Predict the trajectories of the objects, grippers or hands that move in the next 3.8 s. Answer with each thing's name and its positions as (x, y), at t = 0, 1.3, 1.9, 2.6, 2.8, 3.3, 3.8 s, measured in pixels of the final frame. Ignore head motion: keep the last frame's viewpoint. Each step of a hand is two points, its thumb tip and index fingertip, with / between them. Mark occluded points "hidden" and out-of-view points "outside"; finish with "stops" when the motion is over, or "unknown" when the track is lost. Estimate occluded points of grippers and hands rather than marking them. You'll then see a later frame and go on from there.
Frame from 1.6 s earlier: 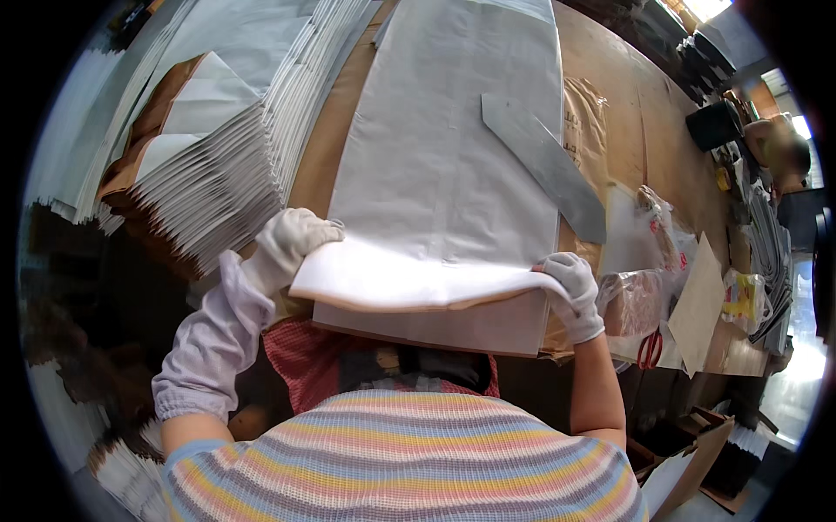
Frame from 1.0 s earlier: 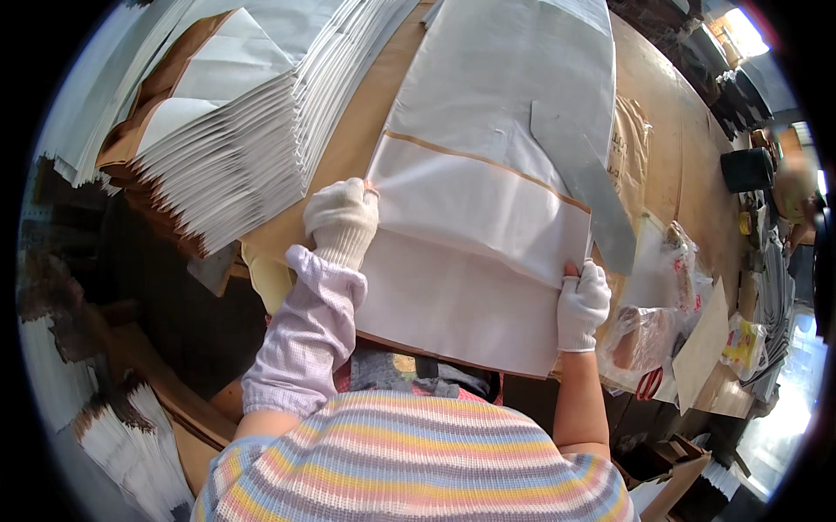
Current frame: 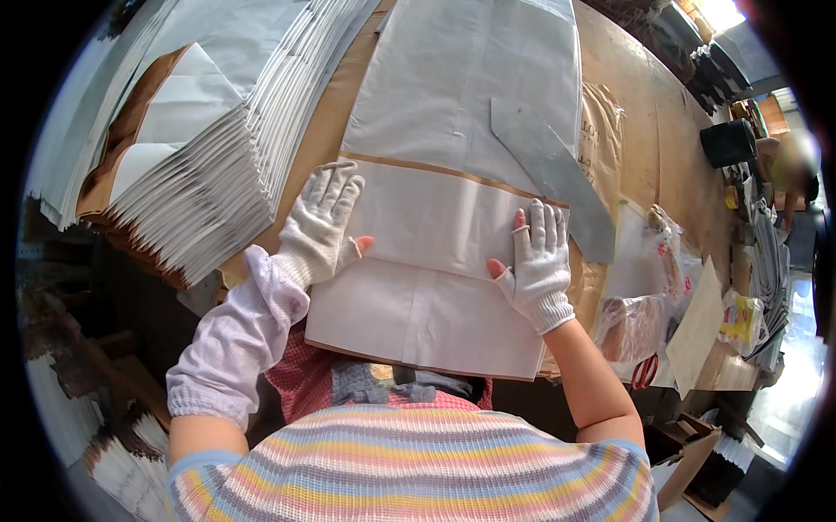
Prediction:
white paper sack with brown lining: (457, 144) (463, 156) (473, 192) (468, 172) (464, 168) (456, 169) (453, 164)
left hand: (374, 246)/(363, 175) (391, 267)/(410, 192) (397, 314)/(400, 291) (450, 267)/(462, 229) (458, 220)/(462, 177) (343, 261)/(357, 212) (379, 275)/(380, 218)
right hand: (487, 260)/(515, 209) (451, 294)/(463, 250) (597, 328)/(563, 279) (494, 289)/(522, 242) (489, 287)/(513, 243) (464, 262)/(493, 214) (469, 256)/(496, 210)

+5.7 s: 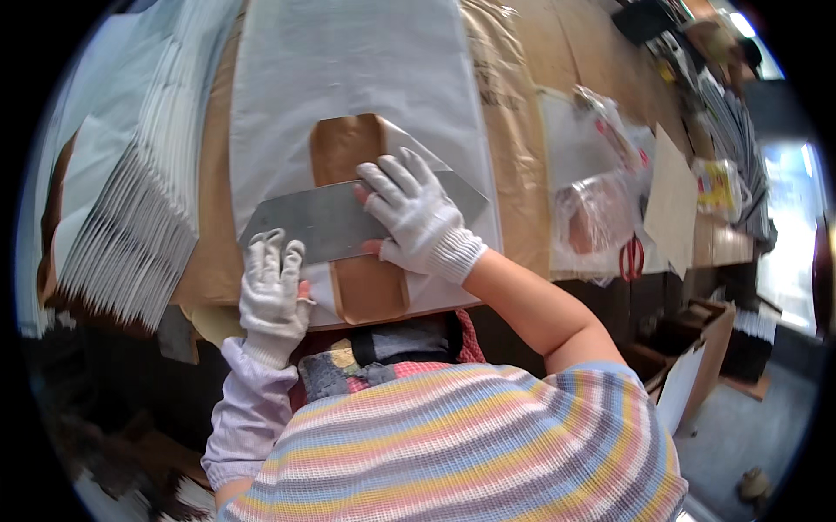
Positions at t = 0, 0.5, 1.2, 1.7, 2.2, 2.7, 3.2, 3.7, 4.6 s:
white paper sack with brown lining: (353, 111) (350, 109) (346, 84) (343, 102) (346, 79) (301, 66) (105, 100) stops
white paper sack with brown lining: hidden hidden hidden hidden hidden (278, 295) (278, 295) (278, 295) (351, 136)
flat gray metal plate: (359, 218) (357, 219) (360, 184) (354, 212) (342, 200) (427, 82) stops
left hand: (297, 285)/(293, 243) (307, 275)/(313, 247) (313, 204)/(285, 152) (356, 255)/(363, 193) (268, 235)/(251, 215) (208, 174)/(208, 161) (53, 231)/(54, 231) (120, 274)/(103, 245) (251, 225)/(264, 204)
right hand: (374, 240)/(365, 188) (416, 220)/(405, 209) (425, 204)/(445, 161) (401, 244)/(380, 201) (427, 171)/(445, 151) (456, 190)/(450, 180) (147, 150)/(141, 135) (466, 212)/(490, 180) (481, 211)/(480, 206)

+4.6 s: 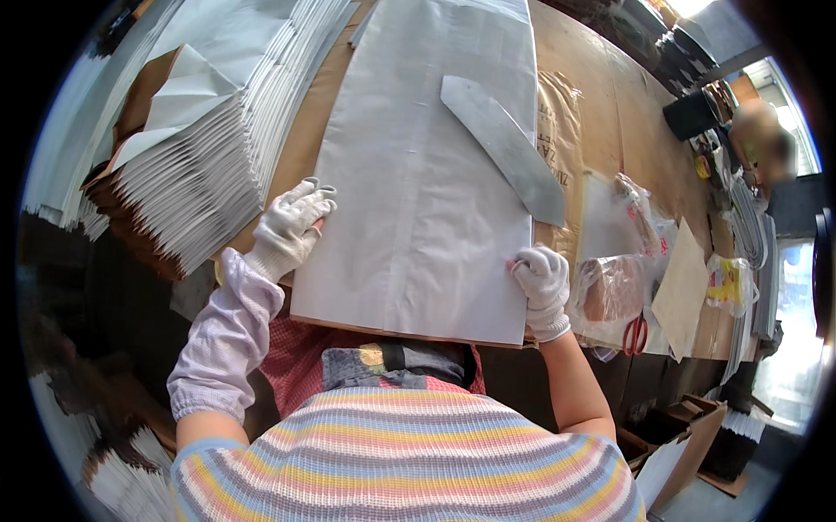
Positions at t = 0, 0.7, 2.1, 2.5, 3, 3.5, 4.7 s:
white paper sack with brown lining: (425, 170) (430, 145) (424, 156) (423, 149) (420, 163) (422, 156) (440, 141)
left hand: (312, 218)/(330, 204) (319, 211)/(308, 223) (334, 234)/(318, 178) (304, 236)/(301, 220) (306, 235)/(290, 209) (352, 262)/(358, 195) (384, 160)/(398, 112)
right hand: (515, 263)/(516, 258) (519, 245)/(521, 244) (481, 247)/(511, 199) (486, 243)/(513, 199) (488, 245)/(513, 200) (472, 251)/(488, 202) (409, 301)/(411, 279)

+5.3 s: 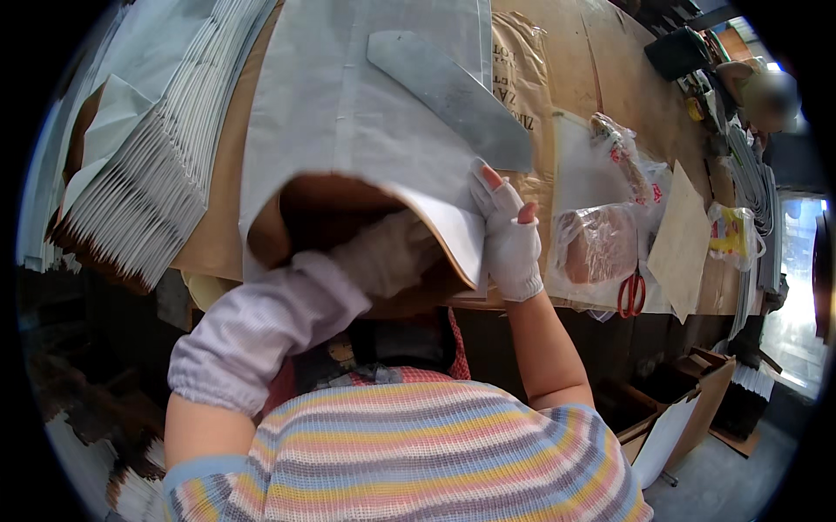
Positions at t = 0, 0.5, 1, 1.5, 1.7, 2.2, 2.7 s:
white paper sack with brown lining: (366, 124) (367, 120) (353, 116) (357, 116) (362, 111) (355, 105) (345, 111)
flat gray metal plate: (453, 94) (453, 94) (453, 94) (453, 94) (450, 80) (364, 227) (352, 218)
left hand: (395, 278)/(395, 253) (380, 174)/(377, 130) (252, 220)/(268, 182) (317, 244)/(296, 185) (329, 249)/(316, 179) (292, 255)/(246, 207) (305, 271)/(299, 232)
right hand: (534, 201)/(480, 170) (423, 228)/(435, 179) (390, 210)/(407, 156) (406, 186)/(422, 145) (482, 126)/(509, 99) (442, 196)/(439, 191) (419, 182)/(425, 179)

